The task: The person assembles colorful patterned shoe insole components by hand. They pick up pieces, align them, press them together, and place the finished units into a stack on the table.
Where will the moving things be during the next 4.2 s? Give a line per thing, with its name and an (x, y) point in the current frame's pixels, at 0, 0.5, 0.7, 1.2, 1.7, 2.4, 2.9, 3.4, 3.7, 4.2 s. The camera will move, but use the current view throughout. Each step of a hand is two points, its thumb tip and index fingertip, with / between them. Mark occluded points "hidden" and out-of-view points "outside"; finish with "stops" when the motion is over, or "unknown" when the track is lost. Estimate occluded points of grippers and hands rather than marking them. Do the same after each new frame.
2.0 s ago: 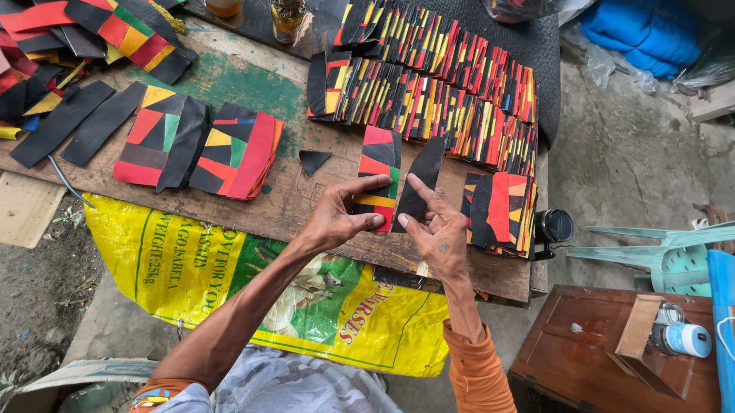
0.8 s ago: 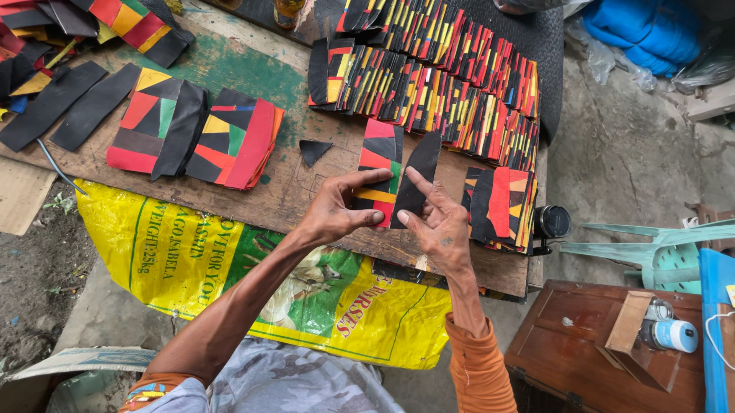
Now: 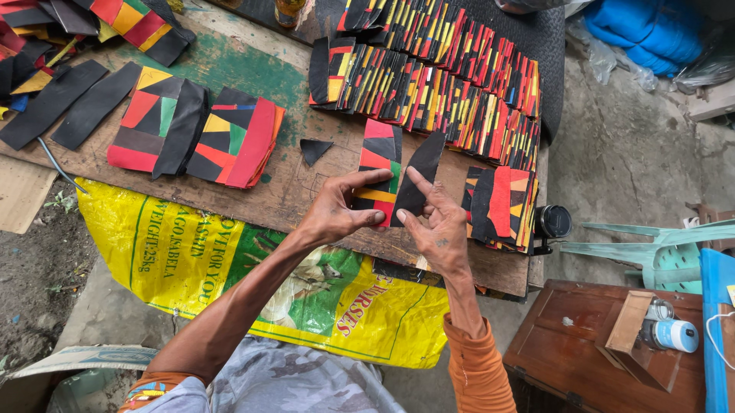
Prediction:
curved black leather strip: (418, 179) (415, 182) (414, 182) (414, 186) (411, 189) (409, 193) stops

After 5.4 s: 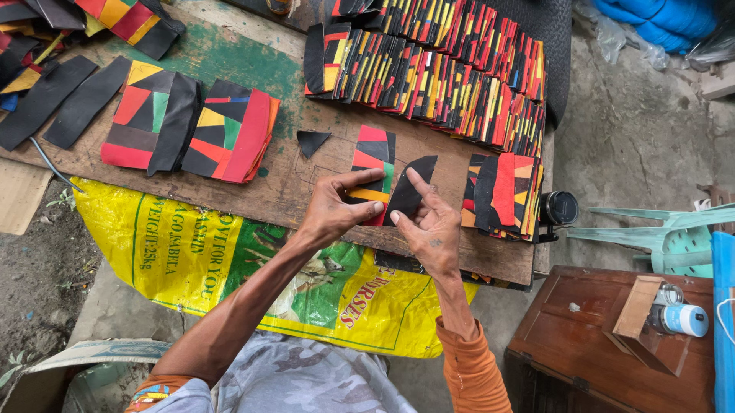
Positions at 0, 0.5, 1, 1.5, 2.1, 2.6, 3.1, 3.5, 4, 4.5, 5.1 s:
multicolored patchwork leather panel: (371, 173) (369, 171) (370, 171) (372, 177) (372, 177) (371, 178) (375, 178) (373, 186) (372, 186) (373, 187) (375, 192)
right hand: (394, 214)/(411, 171) (396, 213)/(416, 170) (394, 215)/(409, 169) (396, 214)/(409, 173) (393, 216)/(407, 176) (394, 215)/(411, 176) (393, 219)/(407, 180) (395, 221)/(405, 188) (395, 218)/(408, 185) (395, 219)/(407, 186) (397, 218)/(407, 196)

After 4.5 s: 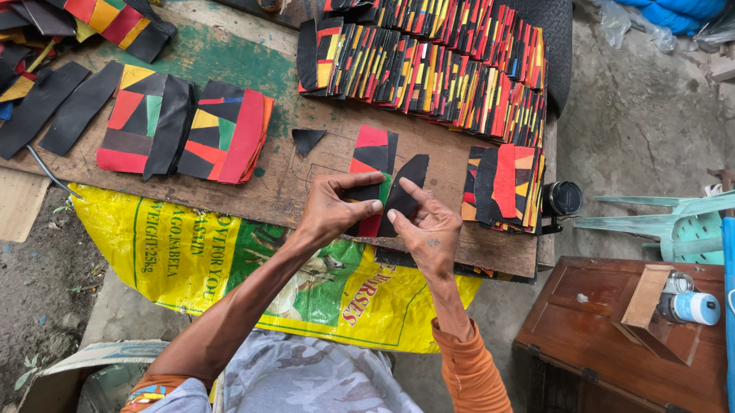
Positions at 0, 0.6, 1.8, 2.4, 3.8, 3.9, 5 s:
multicolored patchwork leather panel: (370, 182) (372, 188) (372, 194) (368, 197) (366, 200) stops
curved black leather strip: (404, 194) (403, 198) (403, 201) (402, 204) (398, 204) stops

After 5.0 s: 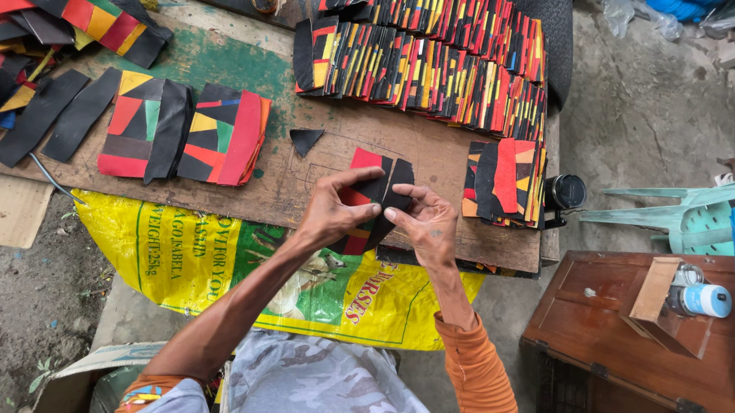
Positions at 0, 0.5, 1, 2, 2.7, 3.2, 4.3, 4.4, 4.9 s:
multicolored patchwork leather panel: (362, 201) (360, 204) (361, 203) (360, 207) (360, 203) (359, 203) (354, 215) stops
right hand: (389, 215)/(397, 190) (390, 214)/(396, 189) (390, 210)/(397, 185) (389, 210)/(397, 187) (390, 207)/(399, 182) (388, 208)/(396, 184) (387, 209)/(393, 185) (387, 209)/(392, 185) (394, 199)/(404, 180)

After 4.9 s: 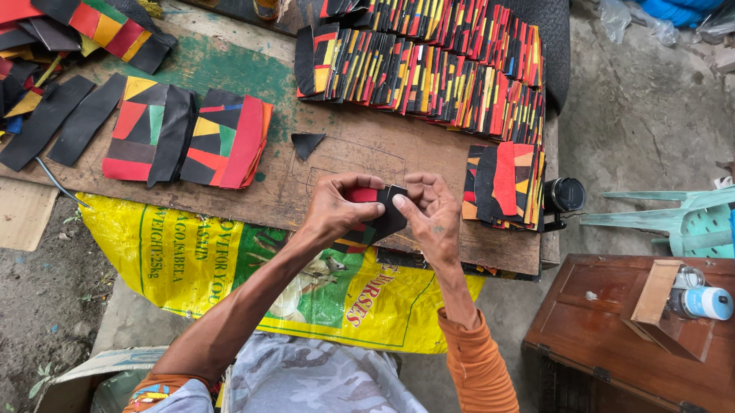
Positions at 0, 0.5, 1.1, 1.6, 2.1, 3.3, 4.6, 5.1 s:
multicolored patchwork leather panel: (359, 216) (357, 223) (362, 223) (360, 226) (361, 225) (362, 178) (365, 171) (365, 170)
curved black leather strip: (390, 213) (388, 221) (391, 221) (391, 223) (386, 221) (384, 177) stops
left hand: (380, 211)/(380, 185) (378, 198)/(379, 182) (379, 195)/(380, 182) (380, 195)/(379, 183) (379, 198)/(378, 191) (355, 198)/(360, 174) (372, 143)/(367, 152) (364, 173)/(353, 176)
right hand: (396, 200)/(405, 181) (396, 201)/(400, 186) (398, 199)/(401, 185) (399, 200)/(402, 187) (389, 196)/(392, 186) (374, 198)/(380, 169) (390, 182)/(393, 173) (391, 184)/(391, 169)

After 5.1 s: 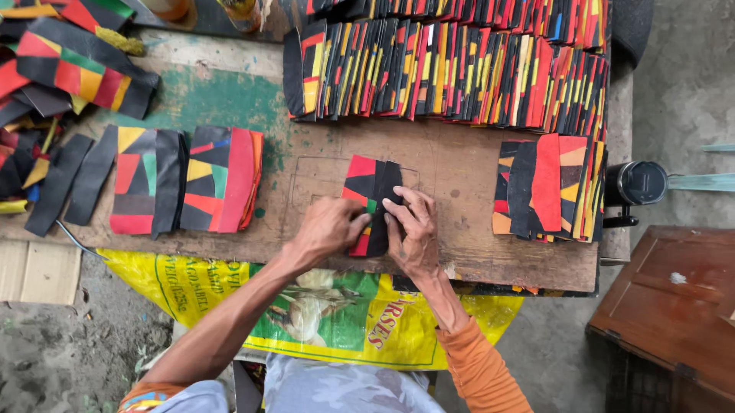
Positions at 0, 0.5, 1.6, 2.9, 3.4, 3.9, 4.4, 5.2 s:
multicolored patchwork leather panel: (359, 205) (359, 210) (351, 213) (344, 212) (360, 234) (367, 230) (367, 227) (359, 229)
curved black leather strip: (385, 208) (384, 212) (380, 216) (372, 222) (351, 266) (361, 260) stops
small black triangular scrap: hidden hidden (315, 198) (293, 232) hidden hidden hidden (323, 170)
left hand: (360, 206)/(348, 210) (372, 198)/(360, 207) (321, 195)/(311, 203) (298, 235)/(291, 230) (325, 221)/(318, 225) (335, 213)/(331, 215) (338, 209)/(331, 218) (318, 166)/(302, 160)
right hand: (390, 218)/(387, 203) (393, 217)/(392, 199) (387, 228)/(387, 213) (355, 204)/(348, 173) (344, 247)/(341, 237) (343, 241)/(342, 233) (346, 238)/(345, 230) (376, 223)/(369, 210)

